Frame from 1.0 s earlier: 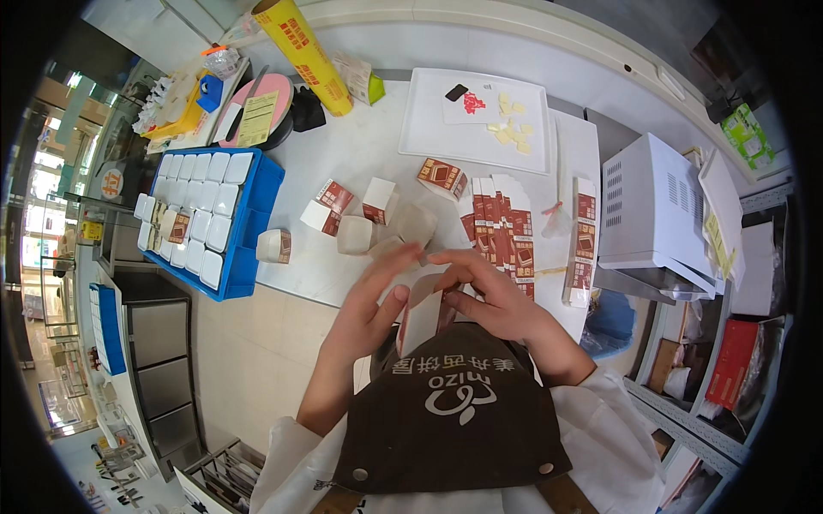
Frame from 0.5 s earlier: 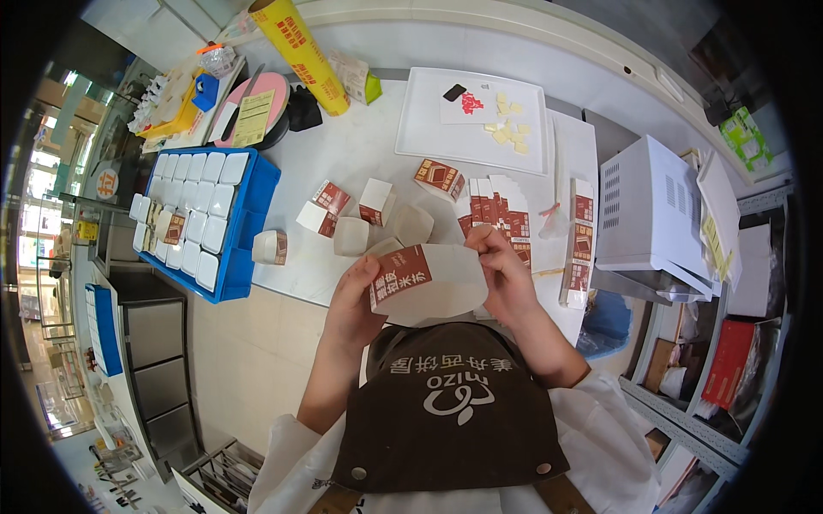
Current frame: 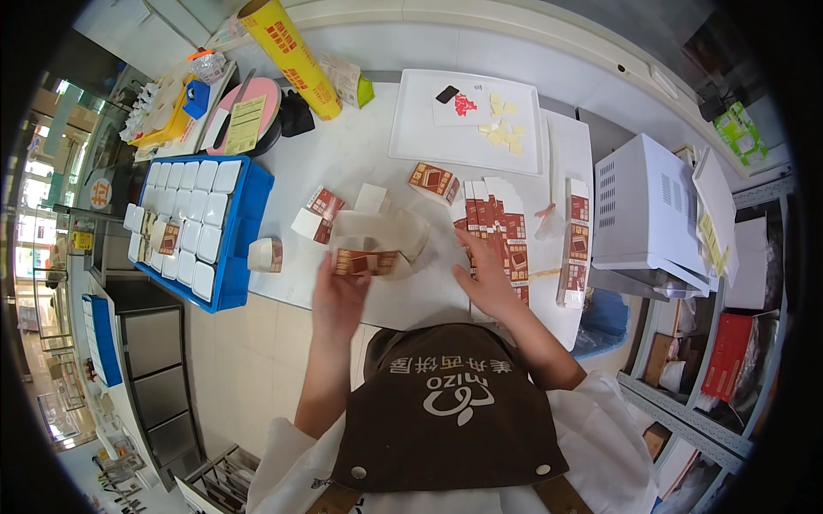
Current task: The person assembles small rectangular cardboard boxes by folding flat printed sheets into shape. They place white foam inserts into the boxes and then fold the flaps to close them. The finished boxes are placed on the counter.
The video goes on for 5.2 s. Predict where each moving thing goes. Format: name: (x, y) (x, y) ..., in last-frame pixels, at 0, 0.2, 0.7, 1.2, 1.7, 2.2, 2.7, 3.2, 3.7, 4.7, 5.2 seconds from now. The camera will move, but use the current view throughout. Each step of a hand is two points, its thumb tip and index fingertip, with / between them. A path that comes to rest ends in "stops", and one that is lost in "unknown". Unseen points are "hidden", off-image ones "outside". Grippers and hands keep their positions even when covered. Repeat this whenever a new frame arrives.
red and white printed cardboard box sleeve: (365, 247) (275, 249) (307, 241) stops
red and white printed cardboard box sleeve: hidden (515, 242) (508, 244) (510, 241) (452, 237) (383, 309) (381, 338) (399, 338) (391, 328) (421, 327) (425, 318)
left hand: (323, 254)/(341, 243) (270, 260)/(279, 252) (293, 259)/(287, 258) (369, 262)/(363, 249) (413, 269)/(416, 249) (290, 299)/(345, 264) (287, 271)/(305, 292) (336, 287)/(343, 298) (367, 289)/(364, 304) (418, 324)/(409, 311) (424, 347)/(417, 293)
right hand: (459, 268)/(462, 234) (496, 274)/(513, 243) (502, 283)/(516, 256) (511, 275)/(518, 255) (501, 259)/(502, 262) (434, 304)/(432, 302) (502, 313)/(479, 317) (450, 294)/(449, 296) (414, 340)/(403, 303) (422, 309)/(413, 278) (431, 286)/(423, 270)

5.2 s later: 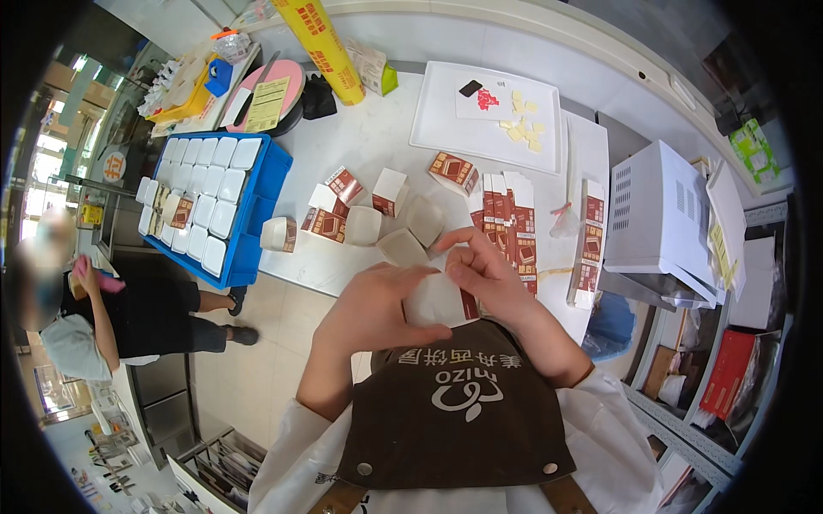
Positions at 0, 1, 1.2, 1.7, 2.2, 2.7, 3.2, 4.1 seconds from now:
red and white printed cardboard box sleeve: (440, 301) (430, 276) (430, 284) (443, 289) (438, 289) (298, 263) (305, 249) (305, 249)
red and white printed cardboard box sleeve: hidden hidden hidden hidden hidden (525, 238) (523, 246) (432, 248)
left hand: (438, 330)/(434, 275) (408, 259)/(416, 234) (385, 254)/(394, 224) (440, 287)/(448, 259) (420, 271)/(450, 268) (287, 270)/(307, 268) (308, 275)/(330, 273) (388, 223)/(403, 198)
right hand: (449, 268)/(441, 252) (448, 277)/(444, 254) (463, 287)/(452, 256) (444, 282)/(433, 247) (458, 271)/(445, 239) (507, 281)/(527, 252) (521, 274)/(539, 251) (471, 301)/(467, 250)

